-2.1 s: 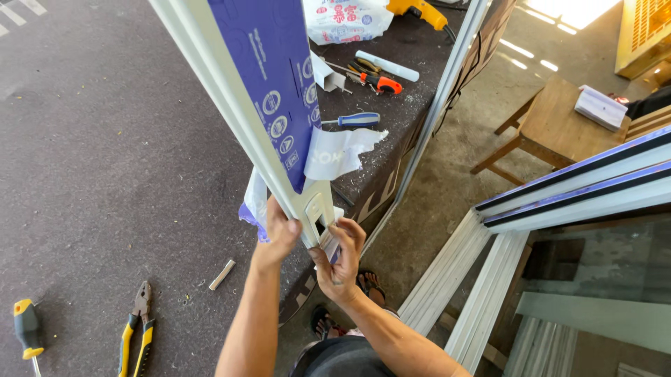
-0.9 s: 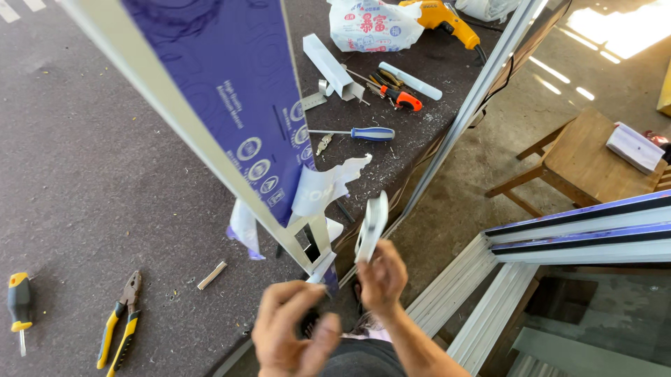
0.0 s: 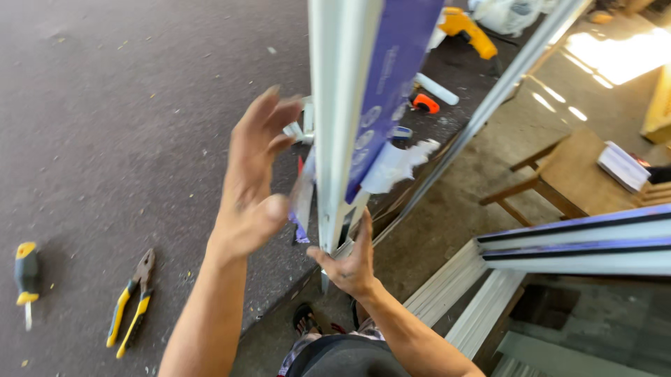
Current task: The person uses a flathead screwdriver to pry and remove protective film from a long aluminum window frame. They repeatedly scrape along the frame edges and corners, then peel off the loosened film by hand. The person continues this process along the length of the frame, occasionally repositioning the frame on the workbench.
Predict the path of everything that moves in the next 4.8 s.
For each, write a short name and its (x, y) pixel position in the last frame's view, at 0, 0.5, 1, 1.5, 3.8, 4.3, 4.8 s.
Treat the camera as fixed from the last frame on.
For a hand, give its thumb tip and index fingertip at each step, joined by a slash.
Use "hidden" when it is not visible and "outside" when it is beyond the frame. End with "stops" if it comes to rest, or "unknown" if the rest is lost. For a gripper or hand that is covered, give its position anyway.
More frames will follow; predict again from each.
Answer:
aluminum window frame with purple film: (351, 131) outside outside outside (421, 217) stops
aluminum window frame with purple film: (498, 94) (498, 94) (498, 94) (624, 38) (526, 55) (517, 36) (524, 25)
white window latch: (362, 182) (350, 165) (350, 165) (350, 165) (350, 165) (350, 165) (365, 158)
left hand: (284, 198)/(272, 119) (621, 174)/(612, 78) outside (650, 26)/(593, 5) unknown
right hand: (311, 253)/(362, 207) (399, 239)/(471, 220) (521, 256)/(550, 232) (631, 291)/(652, 256) (481, 141)/(440, 132) (467, 133)/(433, 117) (406, 198)/(399, 192)

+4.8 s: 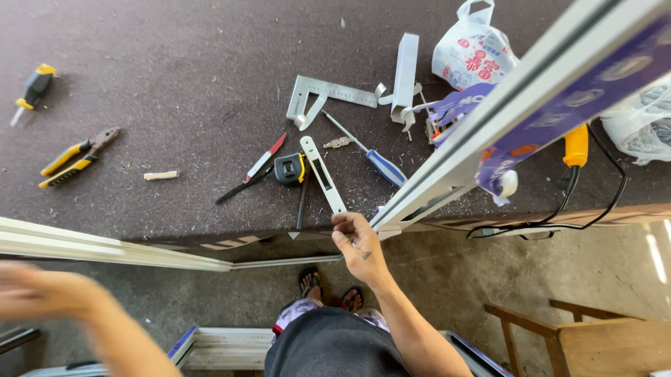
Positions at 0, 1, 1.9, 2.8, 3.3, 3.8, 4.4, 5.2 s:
aluminum window frame with purple film: (482, 141) (482, 141) (482, 141) (490, 155) (500, 156) (502, 164) (519, 160) (509, 159)
white window latch: (323, 176) (380, 198) stops
thin dark metal file (screwdriver-like tool): (302, 204) (341, 214) (406, 244) (423, 237) (433, 223) (440, 235) (446, 226) (491, 208)
left hand: (36, 258)/(39, 258) (348, 260)/(339, 239) (481, 154)/(534, 158) (557, 75)/(562, 72) (558, 88)/(552, 89) (621, 87)/(598, 81) (582, 92)/(580, 51) (562, 91)/(559, 35)
right hand: (338, 241)/(337, 231) (377, 280)/(378, 252) (388, 270)/(395, 251) (410, 247)/(411, 240) (419, 253)/(418, 252) (438, 252)/(436, 251) (428, 255)/(427, 232) (453, 277)/(465, 227)

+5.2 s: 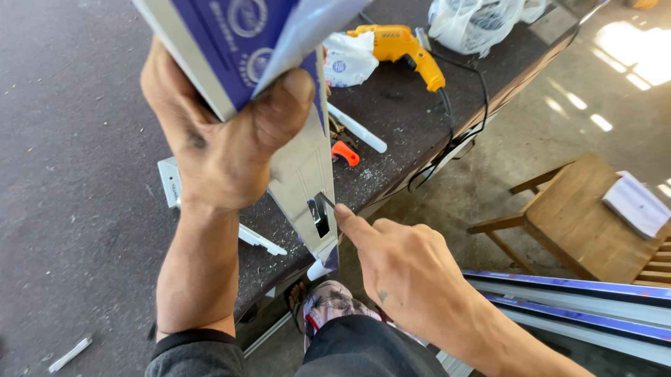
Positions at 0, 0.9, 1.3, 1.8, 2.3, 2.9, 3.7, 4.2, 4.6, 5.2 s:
aluminum window frame with purple film: (302, 157) (305, 169) (306, 164) (308, 166) (309, 171) (310, 176) (304, 184) (288, 203) (301, 200) (290, 215)
thin dark metal file (screwdriver-like tool): (329, 202) (347, 206) (331, 201) (333, 202) (333, 202) (337, 201) (336, 209) (337, 214) (359, 219) (359, 224)
left hand: (295, 77)/(253, 33) (320, 79)/(290, 47) (316, 84)/(283, 32) (321, 77)/(288, 41) (330, 76)/(301, 44) (320, 66)/(294, 33) (329, 74)/(324, 63) (337, 76)/(327, 79) (335, 66)/(330, 77) (362, 99)/(367, 83)
right hand: (374, 262)/(351, 215) (383, 245)/(362, 216) (381, 249)/(352, 209) (384, 246)/(358, 210) (378, 241)/(348, 202) (378, 235)/(357, 206) (383, 254)/(358, 213) (370, 247)/(352, 218) (386, 253)/(370, 226) (381, 256)/(368, 233)

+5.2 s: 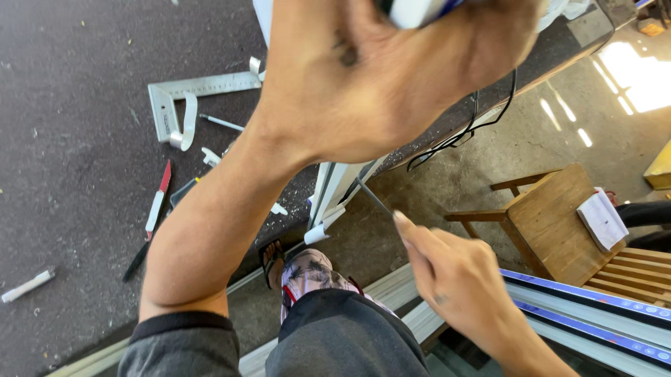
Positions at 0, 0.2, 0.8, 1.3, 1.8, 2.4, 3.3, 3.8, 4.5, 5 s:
aluminum window frame with purple film: (344, 178) (353, 174) (352, 169) (361, 167) (369, 158) (363, 117) (357, 99) (364, 96) (409, 76) (381, 93)
thin dark metal file (screwdriver-like tool): (375, 198) (357, 199) (355, 203) (358, 200) (359, 206) (332, 217) (335, 228) (340, 232) (350, 225) (356, 217)
left hand: (483, 48)/(495, 28) (482, 57)/(495, 34) (490, 73)/(502, 38) (476, 87)/(491, 43) (455, 91)/(463, 38) (381, 73)/(372, 20) (358, 82)/(333, 22) (360, 67)/(327, 2) (432, 30)/outside (410, 16)/(384, 3)
right hand: (393, 235)/(384, 208) (387, 236)/(377, 209) (379, 237)/(372, 215) (380, 232)/(374, 213) (373, 233)/(366, 215) (342, 233)/(334, 229) (344, 228)/(336, 240) (351, 226)/(342, 238) (361, 222)/(353, 236) (372, 212)/(365, 227)

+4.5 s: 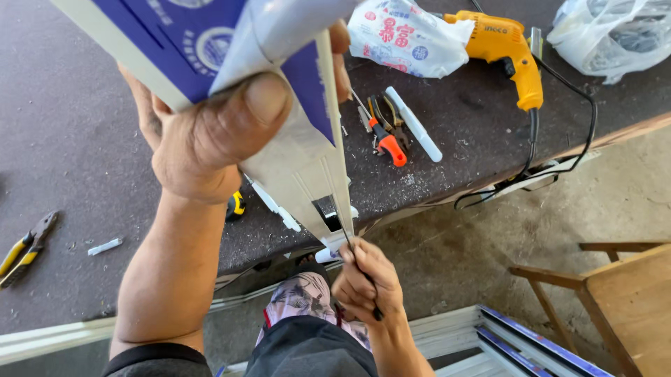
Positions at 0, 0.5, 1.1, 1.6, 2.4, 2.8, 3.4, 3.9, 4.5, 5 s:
aluminum window frame with purple film: (294, 141) (302, 148) (297, 149) (299, 152) (317, 144) (315, 153) (306, 158) (308, 164) (309, 167) (305, 164)
thin dark metal file (screwdriver-like tool): (354, 257) (356, 251) (359, 251) (353, 237) (359, 257) (354, 245) (351, 241) (355, 251) (357, 243) (364, 230)
left hand: (273, 111)/(314, 36) (308, 86)/(320, 65) (318, 87)/(323, 57) (324, 72)/(331, 54) (320, 74)/(320, 60) (296, 96)/(291, 82) (290, 116)/(287, 92) (300, 126)/(314, 106) (356, 87)/(328, 37) (345, 100)/(310, 27)
right hand: (366, 256)/(355, 268) (374, 249)/(362, 262) (377, 246)/(369, 264) (368, 239)/(358, 257) (371, 269)/(363, 282) (363, 243)/(356, 257) (363, 251)/(356, 264) (365, 249)/(358, 263) (374, 240)/(366, 256) (373, 240)/(367, 257)

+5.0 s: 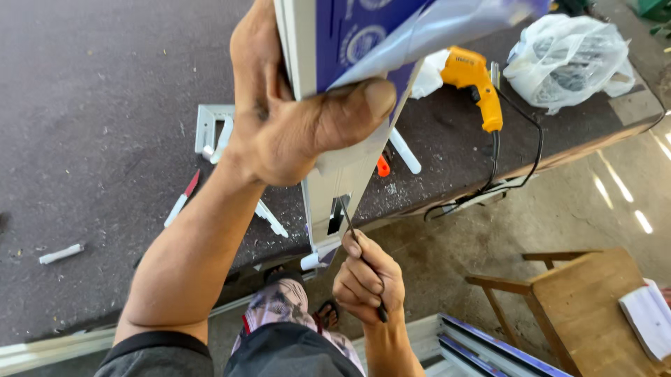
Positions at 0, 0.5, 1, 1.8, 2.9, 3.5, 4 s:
aluminum window frame with purple film: (346, 162) (341, 167) (337, 154) (331, 150) (343, 153) (355, 162) (341, 159)
thin dark metal file (screwdriver-like tool): (353, 236) (349, 252) (343, 239) (358, 270) (348, 253) (346, 254) (338, 247)
left hand: (391, 108)/(364, 45) (365, 93)/(357, 59) (338, 108)/(360, 53) (317, 102)/(330, 29) (345, 111)/(362, 45) (341, 105)/(356, 25) (333, 113)/(342, 40)
right hand: (361, 245)/(357, 260) (361, 248)/(358, 263) (355, 242)/(349, 258) (361, 248)/(353, 263) (351, 239)/(345, 253) (351, 249)/(346, 263) (349, 247)/(342, 261)

